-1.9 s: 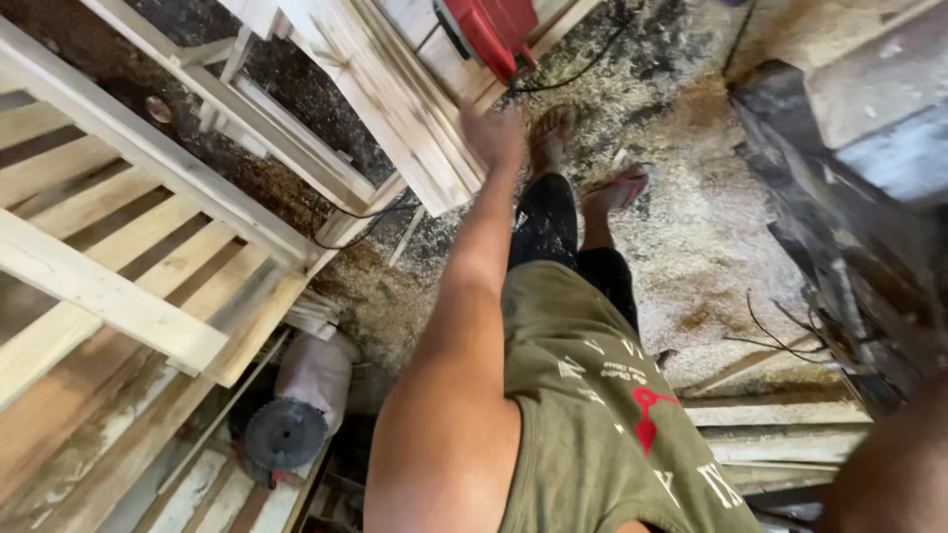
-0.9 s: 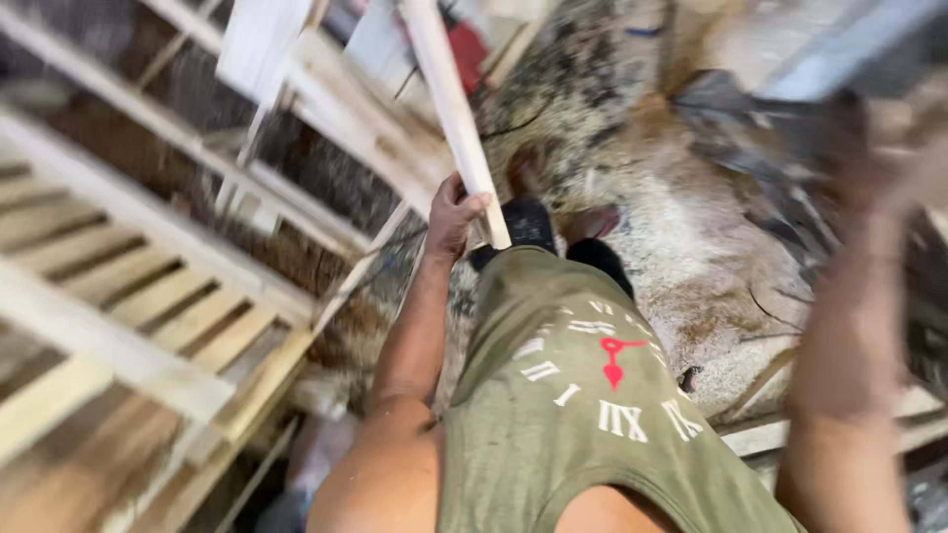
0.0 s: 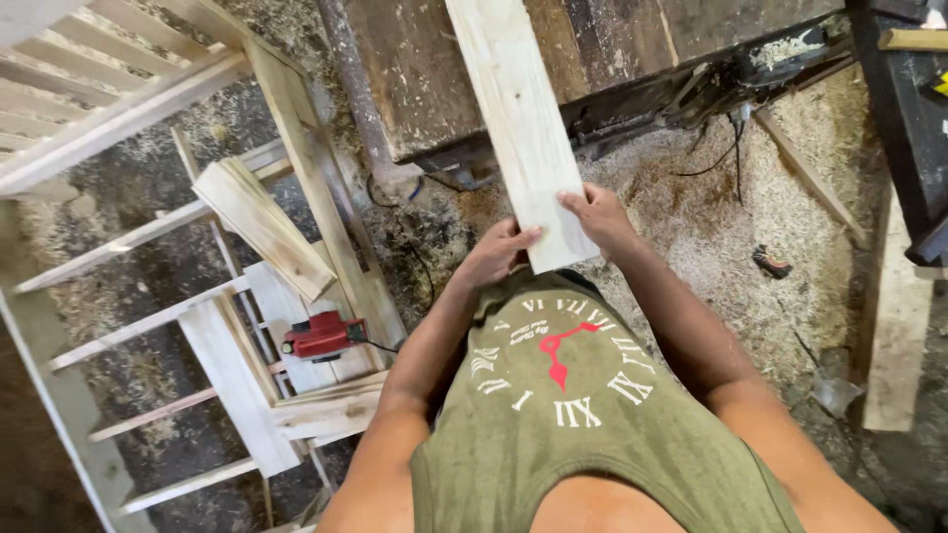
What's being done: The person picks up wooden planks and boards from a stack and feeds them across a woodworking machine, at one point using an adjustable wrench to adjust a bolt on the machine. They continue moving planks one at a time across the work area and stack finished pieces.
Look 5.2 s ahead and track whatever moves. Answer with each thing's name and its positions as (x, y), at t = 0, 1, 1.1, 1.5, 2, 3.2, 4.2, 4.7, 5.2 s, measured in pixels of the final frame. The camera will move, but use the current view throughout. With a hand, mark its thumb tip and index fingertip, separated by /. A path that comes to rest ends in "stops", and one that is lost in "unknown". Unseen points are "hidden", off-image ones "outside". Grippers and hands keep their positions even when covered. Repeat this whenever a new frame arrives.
pale wooden plank with small dark knot: (514, 118) (554, 55) (553, 57) (555, 56) (551, 53) outside outside outside outside
left hand: (536, 231)/(542, 222) (554, 7)/outside outside outside outside outside unknown
right hand: (560, 196)/(559, 194) (618, 176)/(624, 170) (618, 179)/(622, 173) (613, 163)/(615, 159) (609, 154)/(608, 157) (516, 46)/(531, 9) outside outside outside

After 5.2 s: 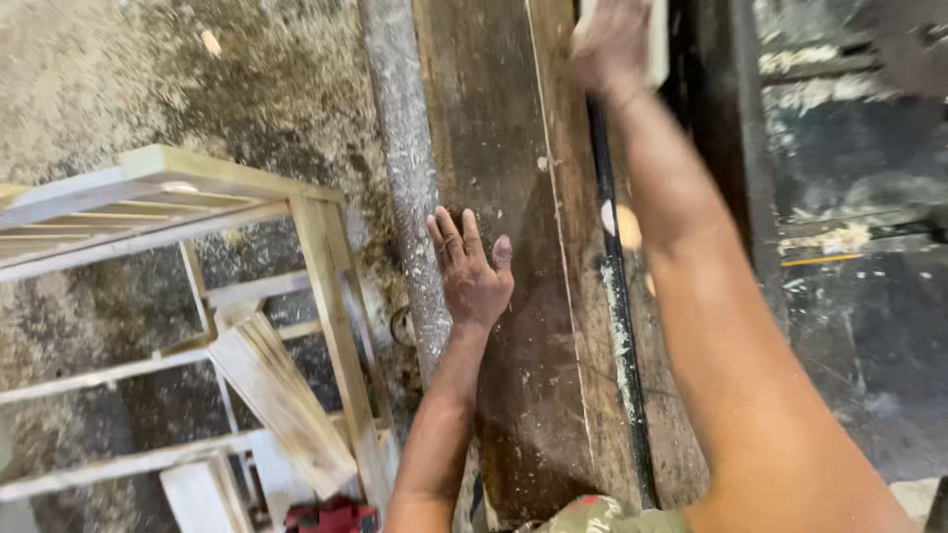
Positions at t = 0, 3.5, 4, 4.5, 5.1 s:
pale wooden plank with small dark knot: (630, 30) hidden (286, 430) stops
pale wooden plank with large round knot: hidden outside outside (555, 517) (525, 530)
left hand: (500, 237)/(461, 208) outside outside outside outside

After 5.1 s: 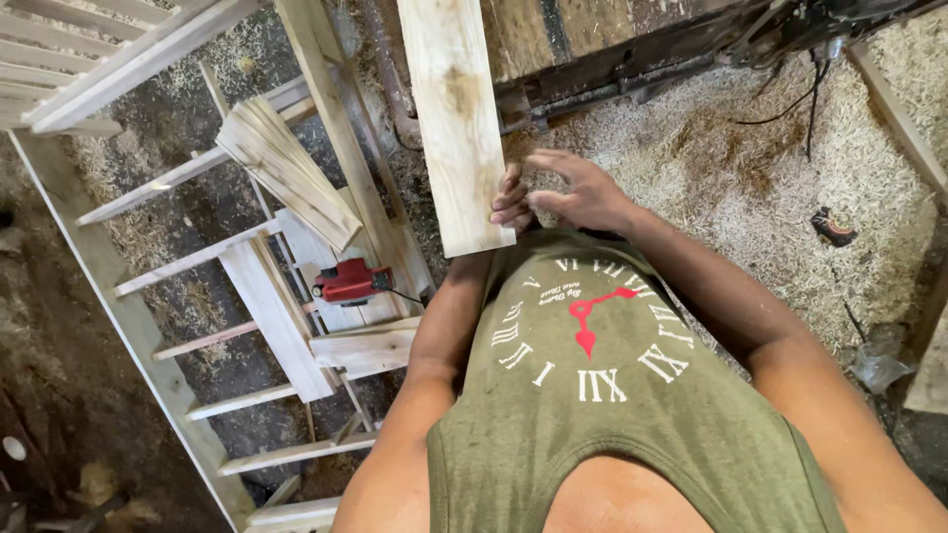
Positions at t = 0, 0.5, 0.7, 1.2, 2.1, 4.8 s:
pale wooden plank with large round knot: (453, 104) (488, 98) (571, 66) (609, 31) (611, 14) hidden
left hand: (470, 164)/(500, 190) (515, 161)/(543, 173) (578, 164)/(572, 167) outside outside outside
right hand: (533, 202)/(523, 165) (563, 171)/(559, 142) (606, 143)/(609, 134) (656, 99)/(647, 101) (658, 102)/(660, 103) unknown

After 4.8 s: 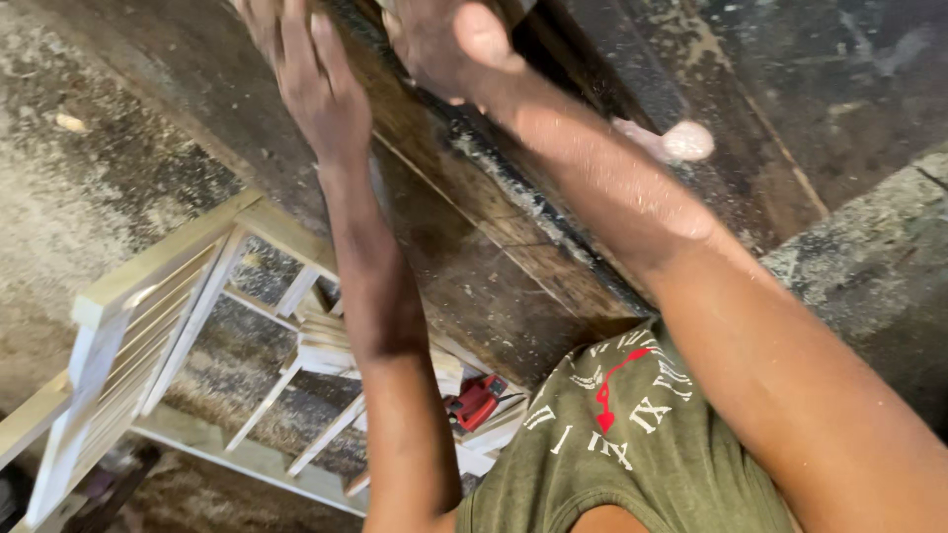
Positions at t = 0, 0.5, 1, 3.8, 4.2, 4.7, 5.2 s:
pale wooden plank with large round knot: hidden hidden outside hidden (368, 344) stops
pale wooden plank with rough edge: hidden hidden (488, 493) outside (528, 480) (599, 296) (571, 335)
left hand: (320, 30)/outside (347, 155)/(302, 140) unknown

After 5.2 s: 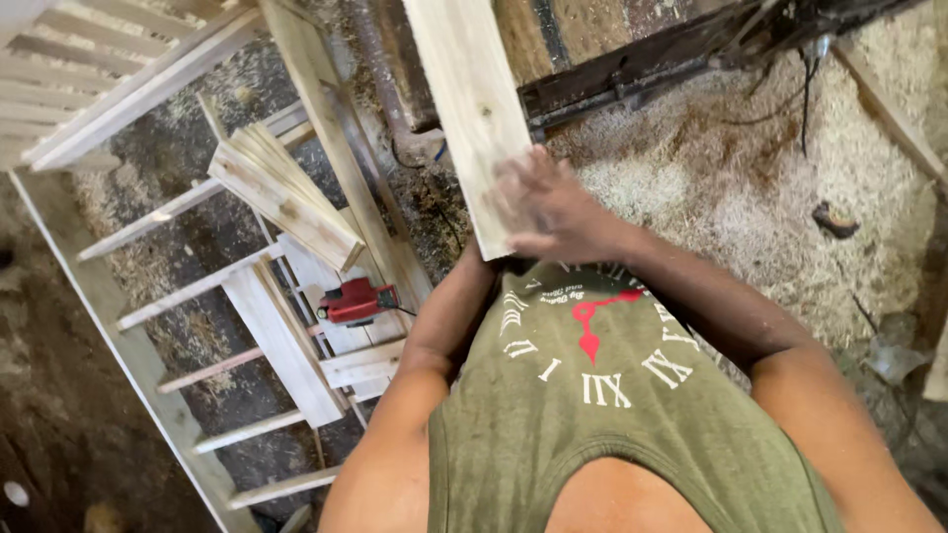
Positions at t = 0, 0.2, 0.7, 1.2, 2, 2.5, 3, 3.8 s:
pale wooden plank with rough edge: (474, 111) (467, 120) (485, 107) (523, 89) (604, 30) (602, 15) outside outside
left hand: (481, 170)/(534, 155) (469, 153)/(528, 155) (491, 152)/(548, 150) (520, 125)/(563, 145) outside outside outside outside
right hand: (519, 243)/(499, 193) (567, 191)/(577, 137) (560, 199)/(560, 150) (573, 158)/(563, 132) (658, 114)/(645, 129) (657, 101)/(645, 120) (649, 90)/(650, 99) outside

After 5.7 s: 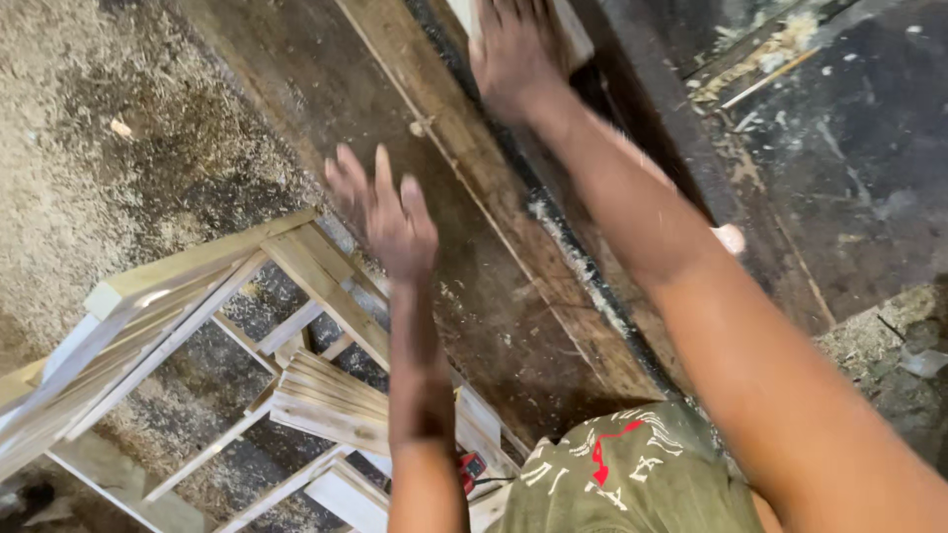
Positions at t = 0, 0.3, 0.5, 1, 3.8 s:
pale wooden plank with rough edge: hidden outside outside (519, 258) hidden
left hand: (410, 181)/(386, 150) (440, 201)/(383, 185) (417, 189)/(364, 177) (558, 387)/(510, 381) outside/(540, 518)

